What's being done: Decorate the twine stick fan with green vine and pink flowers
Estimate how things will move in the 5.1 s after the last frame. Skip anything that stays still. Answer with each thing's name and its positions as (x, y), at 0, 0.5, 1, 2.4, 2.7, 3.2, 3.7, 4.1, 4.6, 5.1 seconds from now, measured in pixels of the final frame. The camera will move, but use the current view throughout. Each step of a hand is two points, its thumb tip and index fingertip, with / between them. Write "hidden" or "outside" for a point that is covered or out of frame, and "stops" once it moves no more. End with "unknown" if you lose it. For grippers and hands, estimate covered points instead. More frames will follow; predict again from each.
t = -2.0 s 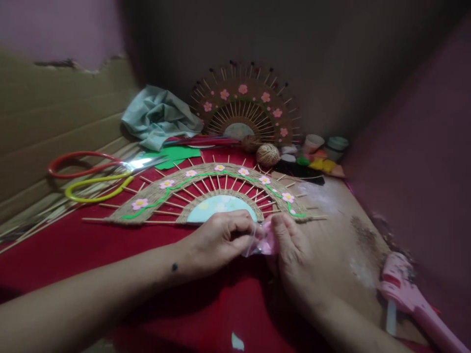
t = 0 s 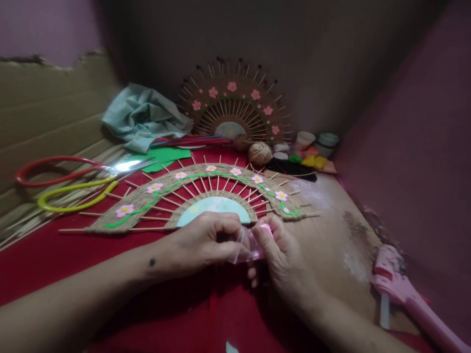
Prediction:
left hand: (253, 251)/(253, 263) (244, 244)/(245, 259) (228, 201)/(231, 207) (238, 238)/(241, 245) (248, 245)/(256, 250) (251, 249)/(246, 265) (227, 207)/(225, 208) (226, 202)/(218, 208) (223, 198)/(224, 195) (224, 199)/(225, 202)
right hand: (253, 222)/(255, 235) (245, 233)/(256, 234) (251, 228)/(257, 230) (254, 224)/(257, 228) (255, 222)/(259, 226) (253, 224)/(259, 228) (251, 226)/(254, 233) stops

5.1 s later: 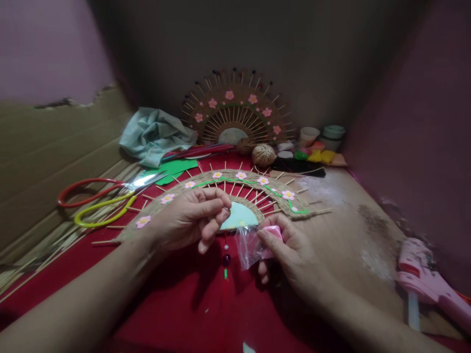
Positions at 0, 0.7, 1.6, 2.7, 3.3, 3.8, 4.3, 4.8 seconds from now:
left hand: (228, 204)/(229, 207) (230, 203)/(237, 205) (204, 183)/(206, 185) (172, 162)/(173, 161) (201, 165)/(203, 165) (198, 171)/(200, 174) (190, 186)/(193, 187) (186, 194)/(188, 194)
right hand: (257, 227)/(260, 235) (255, 231)/(259, 237) (255, 229)/(259, 240) (257, 235)/(260, 244) (257, 235)/(260, 246) (256, 233)/(260, 245) (256, 236)/(260, 246) (259, 236)/(261, 246)

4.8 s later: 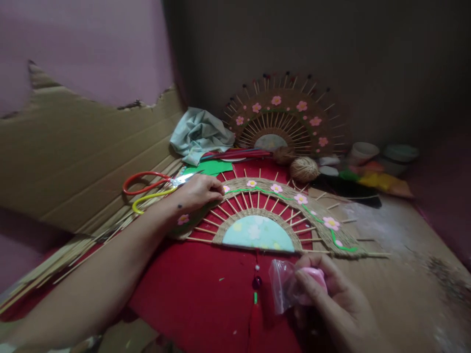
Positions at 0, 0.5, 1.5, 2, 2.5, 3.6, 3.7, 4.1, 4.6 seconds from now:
left hand: (222, 197)/(223, 197) (222, 197)/(221, 198) (220, 200)/(220, 202) (222, 202)/(222, 205) (221, 202)/(222, 203) (220, 203)/(221, 203) (220, 206)/(222, 204) (213, 196)/(220, 193) (242, 217)/(247, 218)
right hand: (302, 270)/(299, 277) (300, 269)/(298, 278) (301, 268)/(297, 279) (300, 269)/(297, 279) (299, 268)/(297, 279) (299, 269)/(297, 280) (299, 269)/(297, 280) (300, 271)/(297, 281) (311, 257)/(305, 262)

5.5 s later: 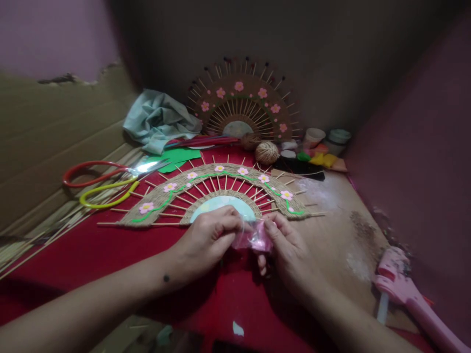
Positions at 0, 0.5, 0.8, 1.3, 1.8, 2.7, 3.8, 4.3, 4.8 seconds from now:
clear plastic bag of pink clay: (253, 236) (254, 239) (260, 242) (256, 249) (255, 248) (255, 241) (260, 257) stops
left hand: (239, 230)/(251, 238) (250, 229)/(243, 246) (252, 236)/(259, 239) (255, 244)/(255, 243) (255, 245)/(256, 244) (247, 232)/(244, 238) (248, 239)/(250, 246) (240, 221)/(243, 224) (239, 226)/(239, 221)
right hand: (264, 220)/(259, 230) (264, 220)/(262, 237) (265, 224)/(263, 238) (258, 225)/(257, 241) (258, 229)/(257, 227) (255, 229)/(256, 228) (253, 241)/(257, 228) stops

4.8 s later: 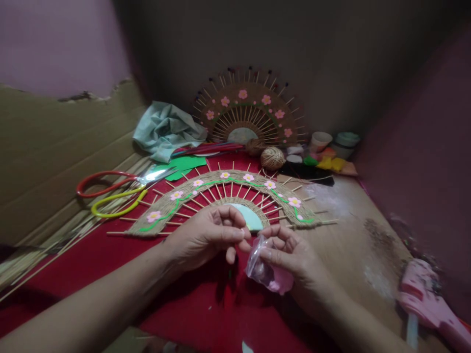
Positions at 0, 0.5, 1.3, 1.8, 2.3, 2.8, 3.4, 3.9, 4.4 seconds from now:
tiny pink clay ball: (242, 232) hidden hidden (232, 226) (228, 220) (233, 227) hidden hidden hidden
left hand: (247, 236)/(246, 231) (245, 227)/(241, 237) (242, 228)/(242, 234) (237, 217)/(241, 230) (231, 211)/(238, 228) (236, 221)/(245, 235) (227, 189)/(230, 192) (212, 176)/(213, 177) (214, 180)/(216, 182)

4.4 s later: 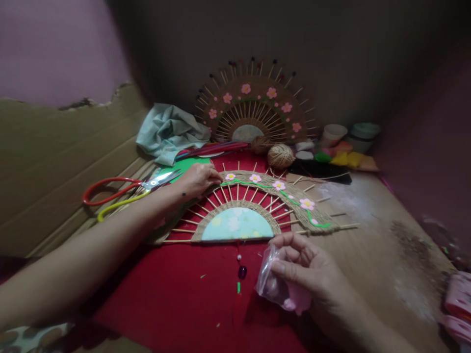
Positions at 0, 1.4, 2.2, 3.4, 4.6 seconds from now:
left hand: (220, 181)/(222, 183) (210, 184)/(216, 179) (263, 261)/(269, 265) (269, 267)/(275, 266) (262, 250)/(263, 253)

